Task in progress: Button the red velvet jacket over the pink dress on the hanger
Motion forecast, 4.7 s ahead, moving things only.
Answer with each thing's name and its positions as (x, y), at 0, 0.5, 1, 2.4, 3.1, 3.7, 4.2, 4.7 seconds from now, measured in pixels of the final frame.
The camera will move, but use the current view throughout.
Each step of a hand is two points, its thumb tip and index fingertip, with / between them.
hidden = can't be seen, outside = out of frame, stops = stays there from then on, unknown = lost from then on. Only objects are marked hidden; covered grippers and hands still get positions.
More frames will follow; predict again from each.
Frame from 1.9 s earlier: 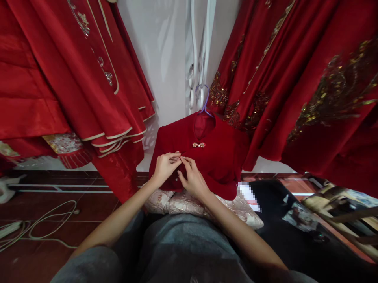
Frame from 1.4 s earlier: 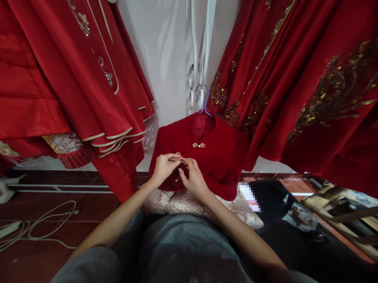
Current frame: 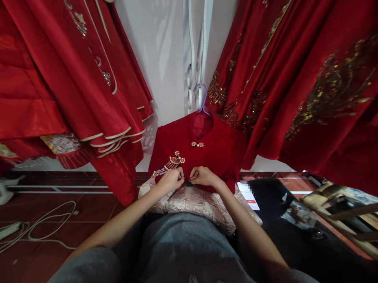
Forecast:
left hand: (182, 179)/(184, 178) (182, 178)/(182, 177) (182, 180)/(183, 178) (178, 169)/(178, 166) (183, 181)/(183, 180) (178, 160)/(179, 154) (181, 157)/(181, 155) (186, 153)/(187, 154)
right hand: (193, 183)/(191, 178) (189, 182)/(180, 174) (190, 182)/(182, 173) (191, 169)/(190, 165) (189, 178)/(190, 174) (192, 183)/(193, 179) (197, 183)/(198, 178) (198, 181)/(198, 177)

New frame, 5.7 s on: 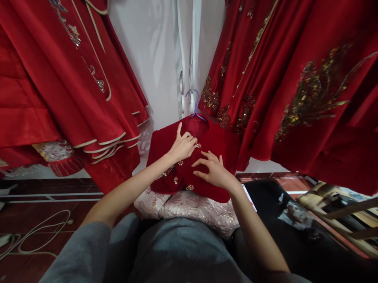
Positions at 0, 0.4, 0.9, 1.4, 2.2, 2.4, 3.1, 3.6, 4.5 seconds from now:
red velvet jacket: (195, 156) (193, 157) (190, 134) (190, 140) (149, 170) stops
pink brocade dress: (187, 206) (187, 206) (187, 206) (192, 185) (192, 185) (192, 185) (191, 186) (193, 193) (193, 194)
left hand: (195, 145)/(197, 145) (186, 141)/(193, 131) (158, 122)/(155, 119) (164, 133)/(164, 130) (162, 128)/(164, 129) (167, 132)/(167, 135) (153, 143)/(149, 146) (190, 154)/(188, 157) (190, 165)/(193, 169)
right hand: (195, 173)/(194, 168) (198, 141)/(197, 133) (218, 125)/(228, 127) unknown

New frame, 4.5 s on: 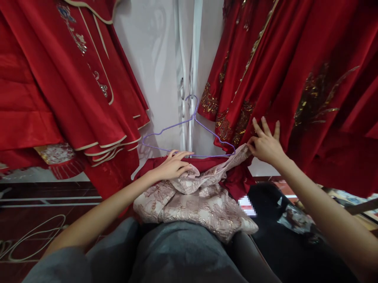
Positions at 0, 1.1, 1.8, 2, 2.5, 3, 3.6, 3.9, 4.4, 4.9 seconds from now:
red velvet jacket: (151, 168) (151, 168) (151, 168) (151, 168) (151, 168) (151, 168) (151, 172) (168, 133) (180, 137) (186, 139)
pink brocade dress: (193, 197) (190, 189) stops
left hand: (190, 168)/(192, 172) (153, 143)/(153, 144) (155, 144)/(153, 147) (158, 142)/(155, 146) (150, 144)/(150, 147) unknown
right hand: (248, 144)/(248, 144) (227, 132)/(225, 131) (227, 131)/(224, 130) (227, 131)/(225, 131) (227, 132)/(224, 130) (225, 132)/(221, 131) (225, 131)/(222, 131) (222, 134)/(220, 132) (210, 122)/(209, 143) (210, 126)/(211, 139)

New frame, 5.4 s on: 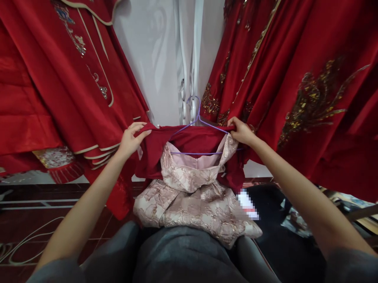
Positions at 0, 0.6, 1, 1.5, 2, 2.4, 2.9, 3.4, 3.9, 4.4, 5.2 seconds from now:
red velvet jacket: (192, 140) (192, 143) (194, 144) (196, 156) (196, 160) stops
left hand: (151, 132)/(151, 129) (144, 144)/(144, 143) (182, 161)/(183, 160) (190, 167)/(186, 171) (187, 169)/(187, 162) (188, 168)/(192, 163) (194, 160)/(193, 162) (195, 162)/(193, 161) (197, 160)/(195, 160) (192, 167)/(196, 163) (174, 175)/(169, 171)
right hand: (232, 134)/(229, 126) (252, 146)/(250, 141) (211, 162)/(212, 156) (201, 165)/(205, 154) (194, 169)/(197, 159) (197, 164)/(197, 158) (200, 160)/(199, 158) (200, 161)/(199, 155) (199, 160)/(199, 153) (192, 178)/(195, 152) (211, 165)/(215, 158)

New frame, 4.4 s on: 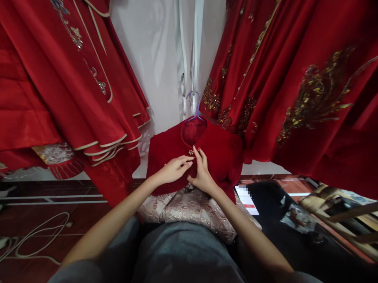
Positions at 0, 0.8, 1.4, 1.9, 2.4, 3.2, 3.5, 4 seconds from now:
left hand: (192, 164)/(197, 160) (174, 172)/(169, 167) (174, 162)/(174, 162) (175, 166)/(173, 162) (175, 165)/(173, 162) (173, 171)/(168, 163) (169, 172)/(167, 164) (163, 169)/(169, 168)
right hand: (192, 174)/(195, 148) (212, 161)/(215, 155) (180, 166)/(175, 158) (177, 163)/(175, 161) (176, 163)/(175, 161) (198, 178)/(195, 176) (191, 185)/(192, 176) (194, 182)/(189, 176)

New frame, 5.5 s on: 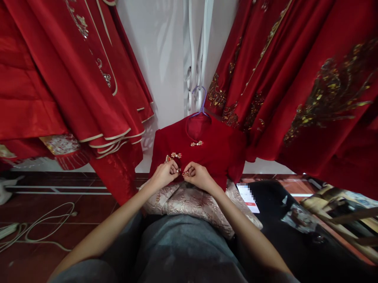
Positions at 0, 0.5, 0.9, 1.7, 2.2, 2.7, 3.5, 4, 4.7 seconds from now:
left hand: (178, 175)/(178, 171) (180, 175)/(178, 173) (181, 174)/(180, 173) (177, 172)/(178, 171) (169, 165)/(171, 163) (181, 176)/(178, 174) (181, 178)/(178, 175) (182, 176)/(179, 174) (180, 167)/(179, 166)
right hand: (186, 178)/(186, 173) (184, 173)/(182, 171) (185, 172)/(182, 170) (184, 172)/(182, 171) (195, 167)/(195, 159) (188, 176)/(188, 172) (185, 175)/(185, 172) (185, 176)/(186, 172) (188, 179)/(190, 176)

